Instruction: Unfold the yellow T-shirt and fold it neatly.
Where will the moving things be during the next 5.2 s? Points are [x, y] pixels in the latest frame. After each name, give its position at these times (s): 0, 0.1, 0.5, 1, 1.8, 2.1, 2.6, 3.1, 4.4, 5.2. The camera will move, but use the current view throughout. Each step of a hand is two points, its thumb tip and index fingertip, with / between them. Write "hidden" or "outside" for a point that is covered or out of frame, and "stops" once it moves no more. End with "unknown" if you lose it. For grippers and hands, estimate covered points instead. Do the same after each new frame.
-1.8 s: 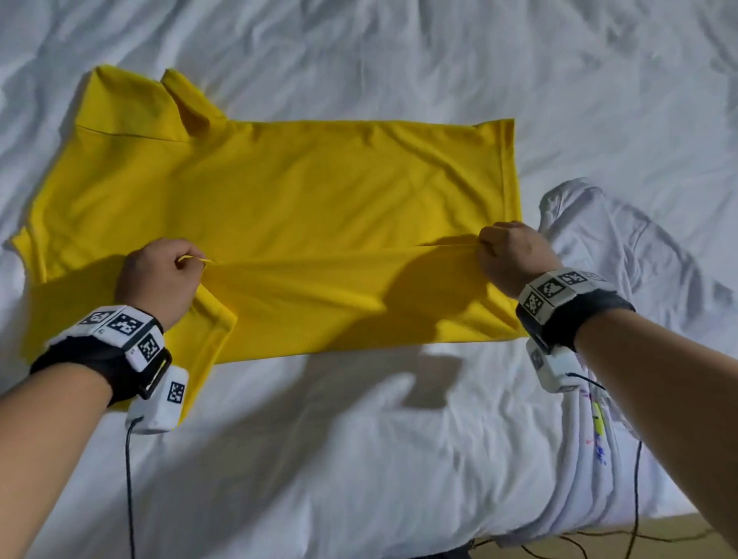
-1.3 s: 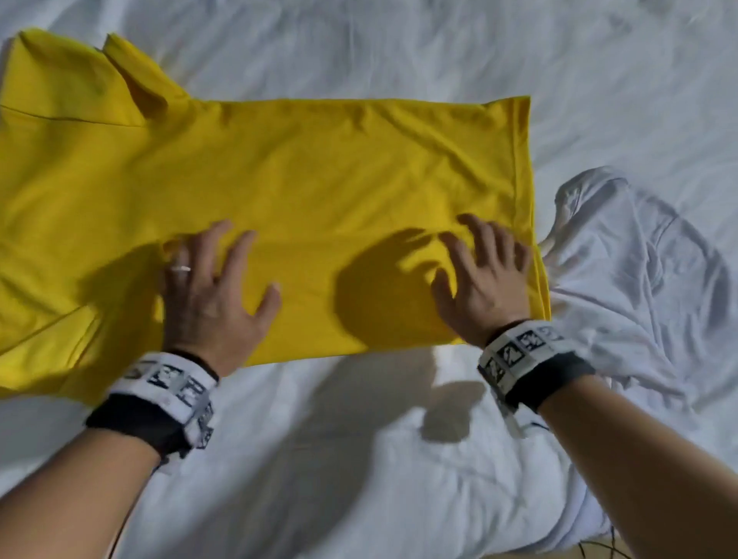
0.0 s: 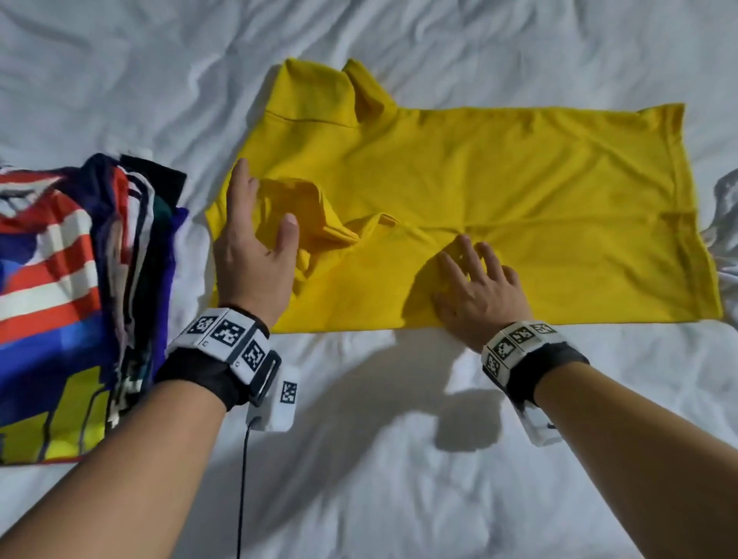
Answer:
yellow T-shirt: [450, 213] [437, 211] [413, 197] [381, 233] [362, 237] [352, 234] [355, 238] [419, 219] [438, 214] [442, 222]
left hand: [285, 217]/[243, 165] [283, 240]/[238, 191] [265, 319]/[233, 296] [237, 318]/[225, 318] [223, 340]/[216, 335] [268, 324]/[259, 298] [267, 309]/[257, 300] [252, 306]/[242, 279] [273, 326]/[265, 302] [289, 335]/[338, 297]
right hand: [436, 295]/[445, 254] [429, 289]/[440, 256] [336, 200]/[350, 210] [291, 197]/[268, 187] [326, 192]/[328, 157] [310, 170]/[278, 156] [311, 156]/[308, 147] [407, 307]/[404, 298] [382, 307]/[383, 258] [663, 317]/[631, 296]

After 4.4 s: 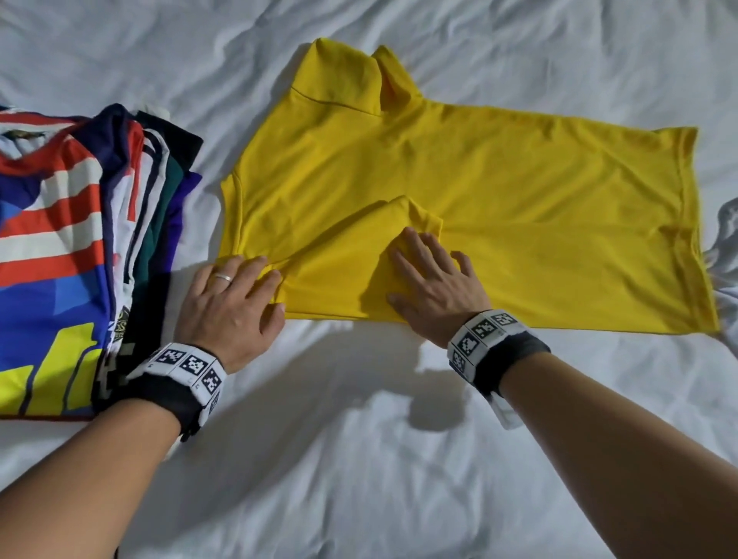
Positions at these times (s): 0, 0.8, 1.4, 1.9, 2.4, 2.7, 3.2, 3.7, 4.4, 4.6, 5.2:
yellow T-shirt: [455, 207] [458, 217] [465, 346] [472, 338] [475, 335] [482, 341] [465, 380] [465, 387] [501, 386] [501, 386] [450, 398]
left hand: [277, 303]/[271, 279] [292, 314]/[345, 282] [362, 465]/[347, 420] [412, 275]/[408, 248] [415, 228]/[424, 206] [408, 235]/[404, 222] [403, 372]/[384, 375] [452, 320]/[444, 310] [517, 398]/[486, 331] [521, 403]/[485, 333] [371, 393]/[356, 361]
right hand: [390, 295]/[395, 247] [662, 332]/[631, 310] [680, 455]/[667, 439] [671, 289]/[656, 276] [667, 253]/[650, 244] [696, 263]/[685, 258] [706, 403]/[695, 398] [726, 351]/[710, 338] [605, 381]/[602, 340] [620, 398]/[633, 345] [464, 317]/[473, 310]

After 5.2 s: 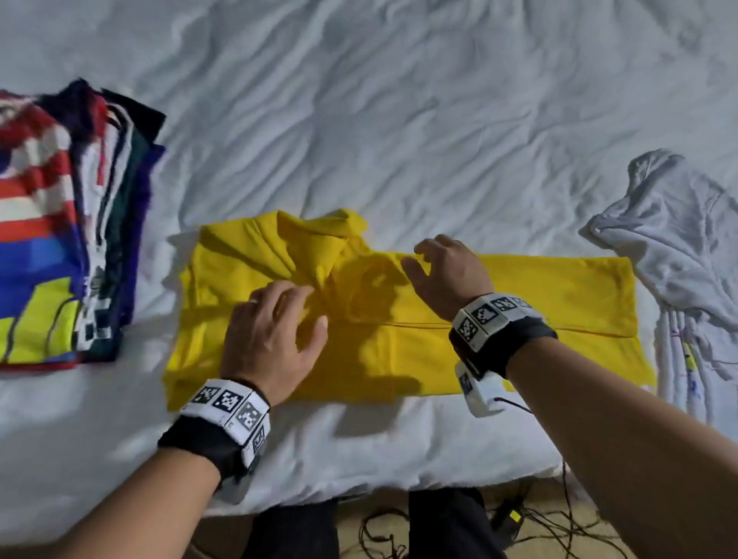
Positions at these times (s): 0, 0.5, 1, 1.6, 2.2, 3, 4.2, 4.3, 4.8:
yellow T-shirt: [392, 323] [354, 328] [378, 327] [395, 336] [400, 339] [366, 333] [372, 322] stops
left hand: [322, 320]/[310, 299] [240, 341]/[232, 297] [202, 348]/[195, 361] [235, 345]/[223, 345] [235, 392]/[212, 351] [210, 312]/[218, 277] [228, 263]/[212, 269] [224, 257]/[215, 262] [204, 255]/[201, 252]
right hand: [405, 258]/[416, 255] [325, 231]/[335, 220] [276, 418]/[286, 410] [327, 347]/[343, 350] [333, 377]/[348, 343] [223, 423]/[236, 421] [381, 263]/[371, 258] [382, 259]/[373, 255] [376, 249]/[384, 243]

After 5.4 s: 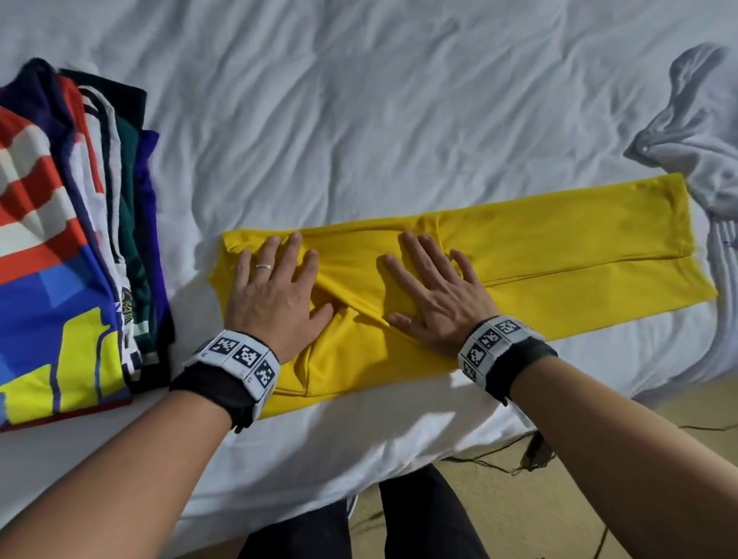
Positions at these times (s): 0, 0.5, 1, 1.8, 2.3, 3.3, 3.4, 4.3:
yellow T-shirt: [467, 277] [466, 280] [520, 281] [537, 287] [371, 330] [343, 308] [347, 307] [378, 223]
left hand: [333, 307]/[311, 255] [485, 329]/[465, 314] [663, 339]/[653, 314] [667, 317]/[662, 318] [368, 398]/[371, 405] [293, 293]/[250, 245] [277, 298]/[227, 249] [228, 275]/[239, 243]
right hand: [391, 314]/[392, 254] [571, 249]/[571, 220] [668, 207]/[646, 178] [641, 163]/[626, 149] [348, 229]/[338, 236] [412, 286]/[413, 236] [429, 279]/[428, 240] [528, 205]/[532, 188]

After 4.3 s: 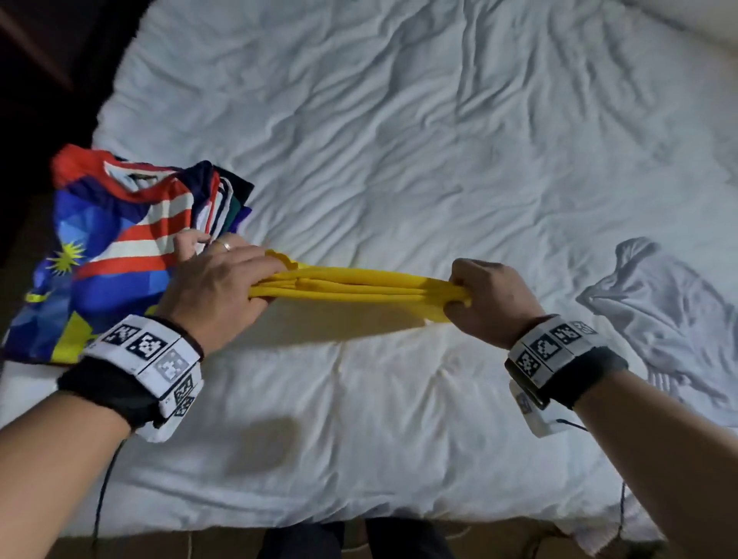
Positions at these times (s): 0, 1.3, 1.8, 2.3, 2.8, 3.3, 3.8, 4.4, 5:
yellow T-shirt: [357, 288] [346, 401] [348, 405] [246, 374] [17, 284] [76, 234] [95, 233] [60, 253] [66, 254]
left hand: [266, 293]/[278, 279] [288, 447]/[300, 485] [343, 436]/[335, 445] [174, 379]/[159, 362] outside [13, 199]/[8, 199] [47, 292]/[42, 302] [20, 337]/[13, 337] [55, 305]/[64, 278]
right hand: [454, 303]/[460, 294] [359, 351]/[350, 314] [357, 367]/[356, 350] [279, 326]/[279, 295] [53, 262]/[115, 218] [128, 238]/[191, 227] [158, 316]/[187, 308] [114, 341]/[127, 317] [177, 368]/[195, 350]

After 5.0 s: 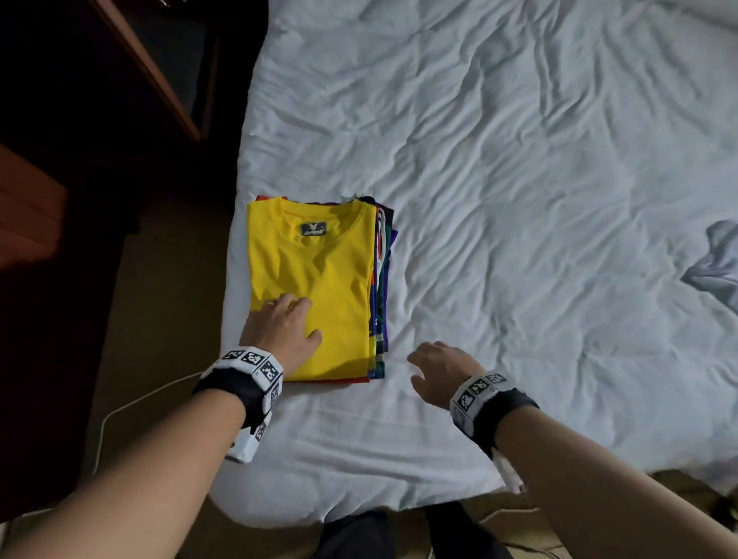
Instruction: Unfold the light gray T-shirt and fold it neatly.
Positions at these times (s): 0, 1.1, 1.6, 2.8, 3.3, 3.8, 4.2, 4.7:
light gray printed T-shirt: [717, 267] outside [730, 331] outside outside outside outside outside
left hand: [319, 330]/[308, 308] outside outside/[732, 293] unknown
right hand: [412, 372]/[409, 356] outside outside outside unknown

